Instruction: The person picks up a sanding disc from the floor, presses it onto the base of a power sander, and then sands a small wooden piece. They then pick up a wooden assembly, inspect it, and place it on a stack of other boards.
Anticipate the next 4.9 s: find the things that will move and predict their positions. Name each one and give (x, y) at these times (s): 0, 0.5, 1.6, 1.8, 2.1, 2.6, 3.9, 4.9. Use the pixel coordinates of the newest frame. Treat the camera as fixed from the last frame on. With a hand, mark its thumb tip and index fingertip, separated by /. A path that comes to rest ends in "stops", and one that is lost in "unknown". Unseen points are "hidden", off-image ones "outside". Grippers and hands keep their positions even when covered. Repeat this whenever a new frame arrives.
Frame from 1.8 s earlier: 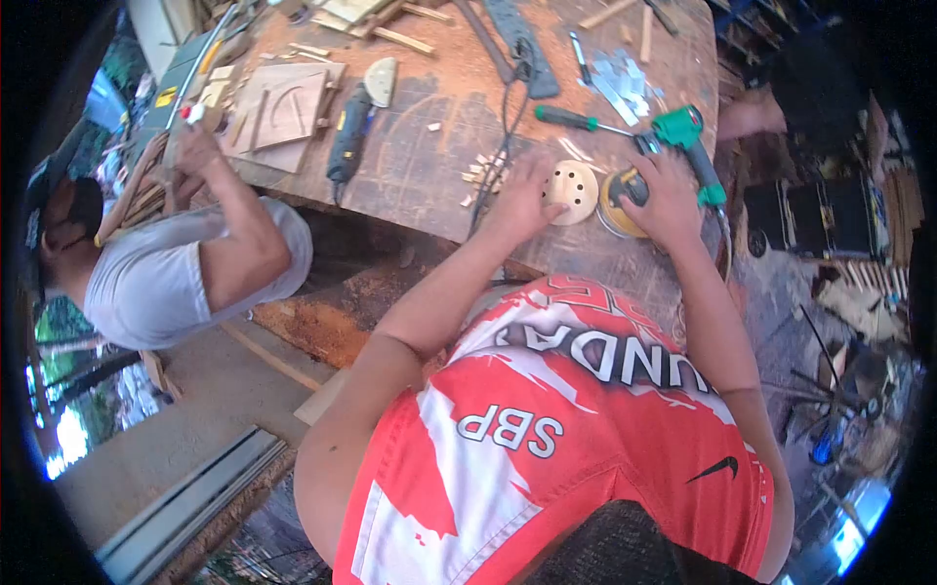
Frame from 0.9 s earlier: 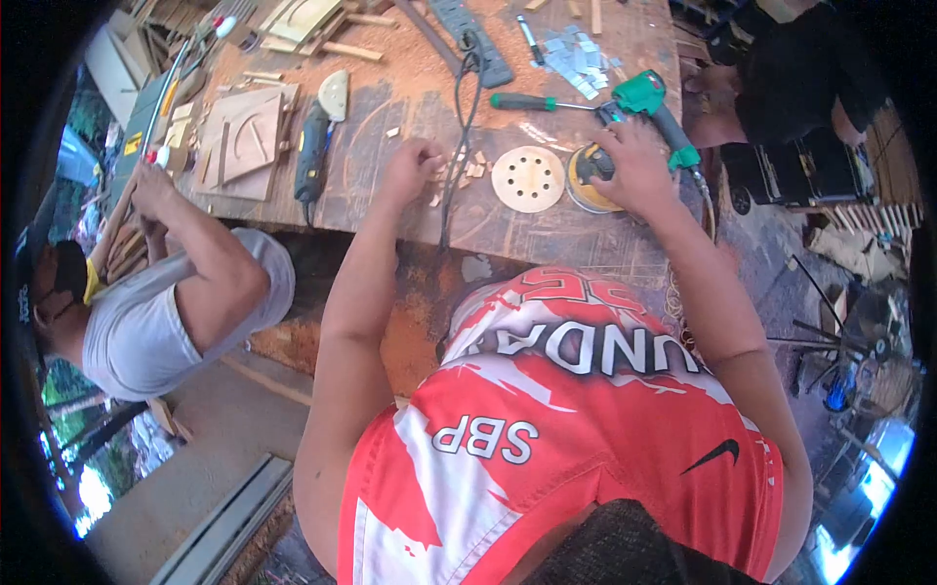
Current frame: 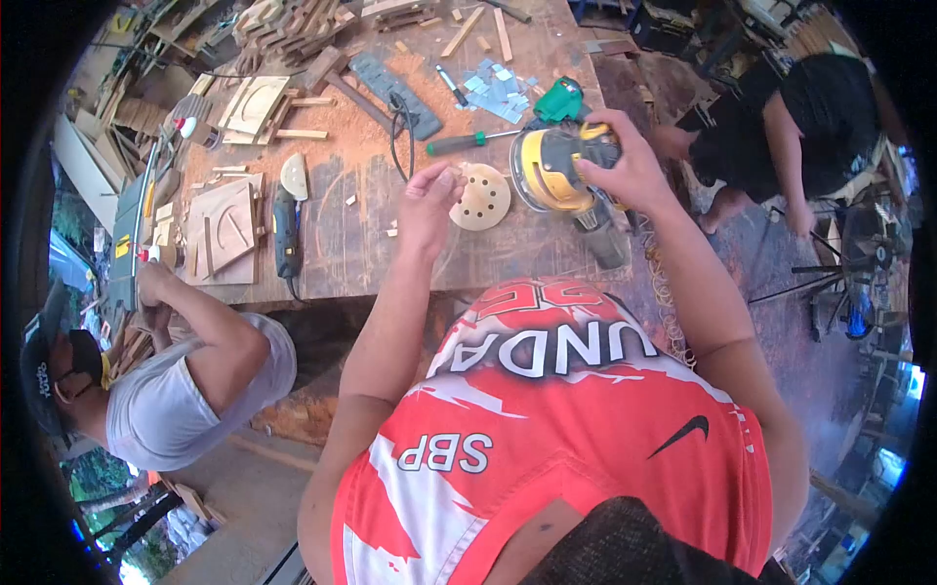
yellow and black orbital sander: (568, 168) (684, 159) (631, 157) (626, 150) (623, 139) (622, 142) (632, 158) (622, 155)
small wooden piece: (458, 173) (525, 141) (540, 111) (542, 109) (540, 103) (542, 106) (545, 116) (535, 110)
left hand: (447, 169)/(446, 159) (519, 143)/(517, 133) (530, 113)/(527, 104) (535, 110)/(532, 100) (534, 107)/(532, 99) (535, 107)/(533, 98) (538, 121)/(534, 109) (528, 114)/(525, 104)
right hand: (582, 164)/(585, 119) (734, 158)/(731, 121) (671, 153)/(693, 92) (666, 150)/(682, 93) (661, 141)/(675, 86) (661, 143)/(676, 90) (671, 158)/(686, 103) (666, 153)/(681, 96)

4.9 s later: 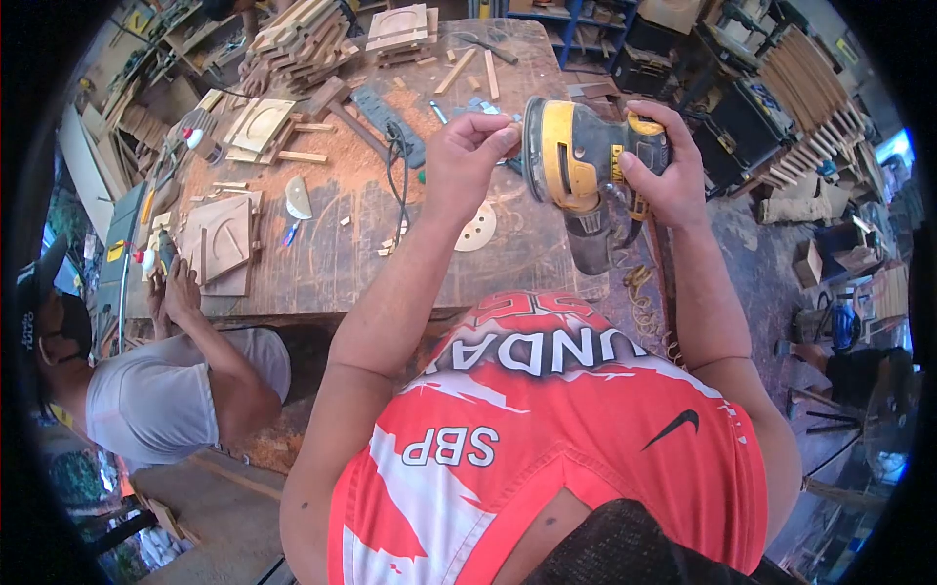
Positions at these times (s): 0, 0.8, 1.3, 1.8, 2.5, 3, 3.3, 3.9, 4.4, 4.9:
small wooden piece: (517, 124) (515, 128) (504, 124) (510, 129) (505, 126) stops
left hand: (511, 127)/(509, 120) (512, 131)/(510, 124) (497, 124)/(496, 117) (507, 131)/(505, 123) (502, 127)/(501, 119) (487, 122)/(487, 113) (497, 127)/(495, 117) stops

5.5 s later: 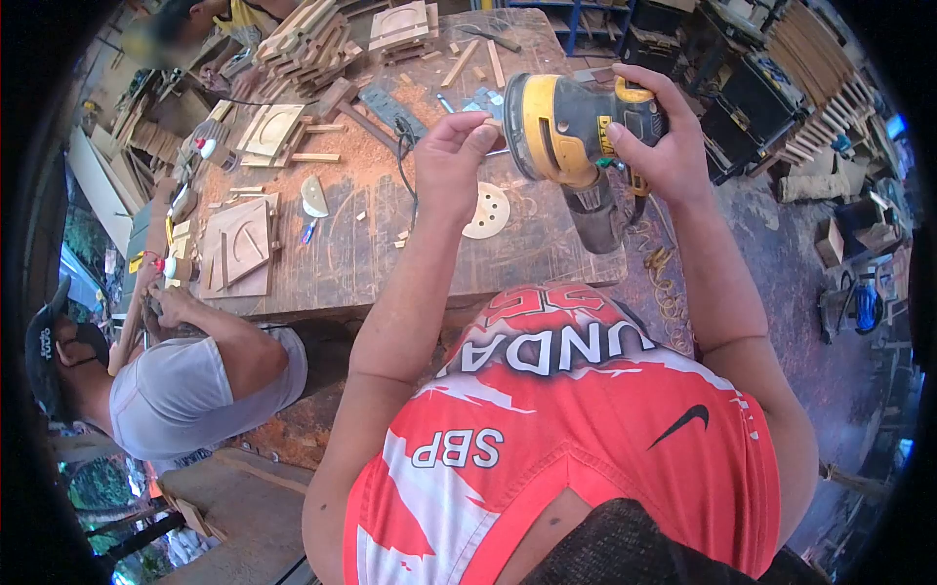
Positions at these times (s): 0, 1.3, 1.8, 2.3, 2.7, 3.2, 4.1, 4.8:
yellow and black orbital sander: (578, 132) (577, 138) (578, 136) (580, 136) (590, 141) (584, 133) (597, 140) (570, 139)
right hand: (613, 126)/(620, 71) (611, 141)/(615, 84) (612, 143)/(617, 86) (612, 141)/(619, 86) (621, 146)/(627, 91) (617, 140)/(625, 85) (628, 142)/(646, 94) (602, 146)/(615, 83)

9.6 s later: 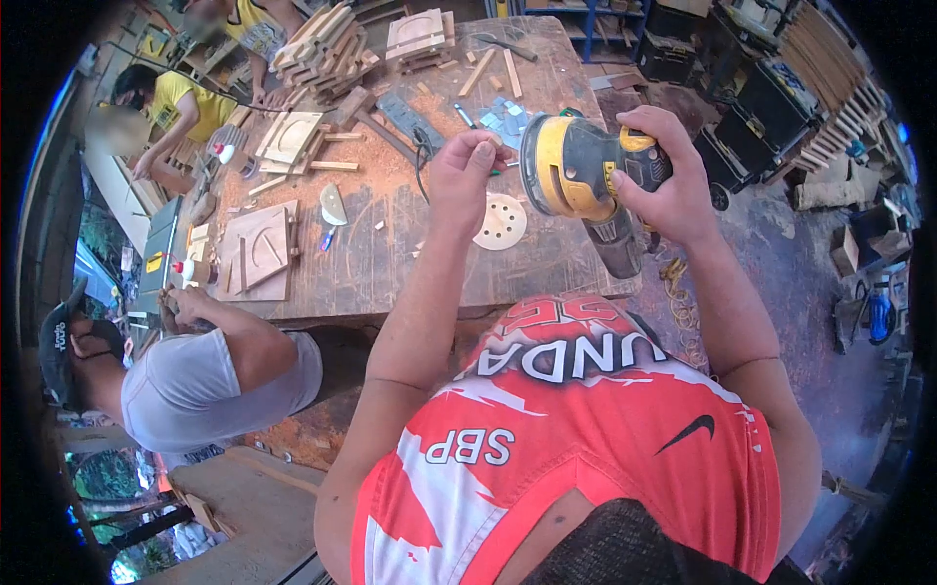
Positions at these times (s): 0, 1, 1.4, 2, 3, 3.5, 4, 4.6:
small wooden piece: (492, 143) (500, 141) (482, 130) (479, 128) (489, 145) (485, 141) (494, 149) (503, 148)
left hand: (491, 140)/(497, 136) (495, 140)/(502, 136) (477, 134)/(485, 121) (473, 136)/(476, 118) (480, 145)/(484, 128) (479, 146)/(491, 138) (482, 150)/(481, 147) (493, 149)/(495, 131)
right hand: (619, 172)/(623, 117) (617, 163)/(621, 110) (623, 166)/(632, 110) (622, 162)/(642, 112) (625, 167)/(642, 116) (624, 167)/(641, 115) (621, 166)/(635, 114) (610, 171)/(627, 117)

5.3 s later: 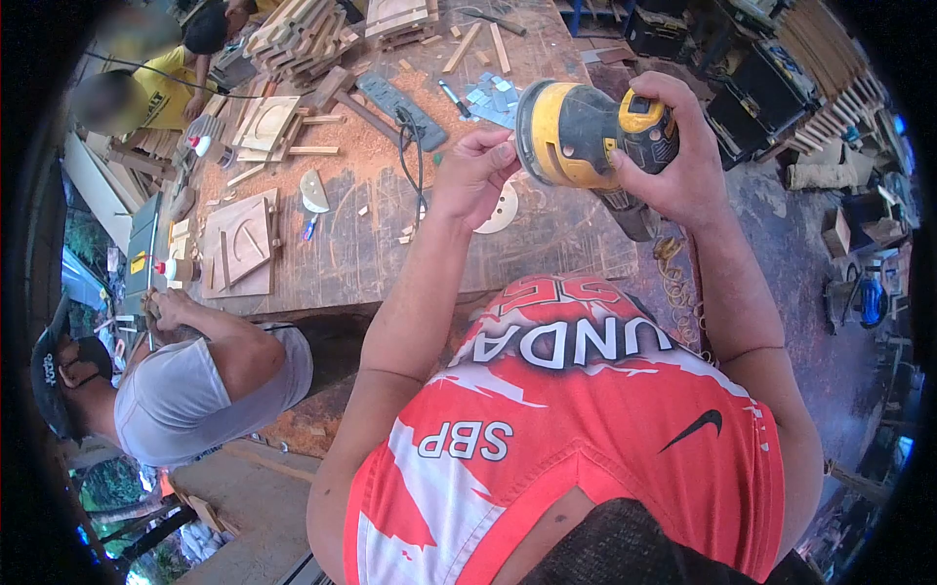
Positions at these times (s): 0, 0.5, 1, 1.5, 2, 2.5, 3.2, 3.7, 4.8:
yellow and black orbital sander: (591, 136) (592, 131) (594, 129) (609, 123) (604, 137) (599, 140) (600, 144) (591, 139) (581, 143)
small wooden piece: (512, 139) (514, 141) (516, 140) (509, 143) (510, 134) (512, 132) (493, 122) (510, 131) (483, 154)
left hand: (509, 141)/(511, 130) (510, 144)/(511, 134) (511, 143)/(510, 133) (497, 143)/(506, 127) (506, 139)/(509, 126) (510, 135)/(507, 125) (495, 124)/(489, 113) (500, 137)/(493, 131) (476, 160)/(474, 155)
right hand: (621, 148)/(641, 85) (622, 146)/(642, 83) (624, 143)/(645, 80) (636, 132)/(661, 71) (632, 147)/(657, 83) (628, 150)/(650, 86) (625, 154)/(647, 95) (621, 150)/(642, 87) (615, 145)/(622, 101)

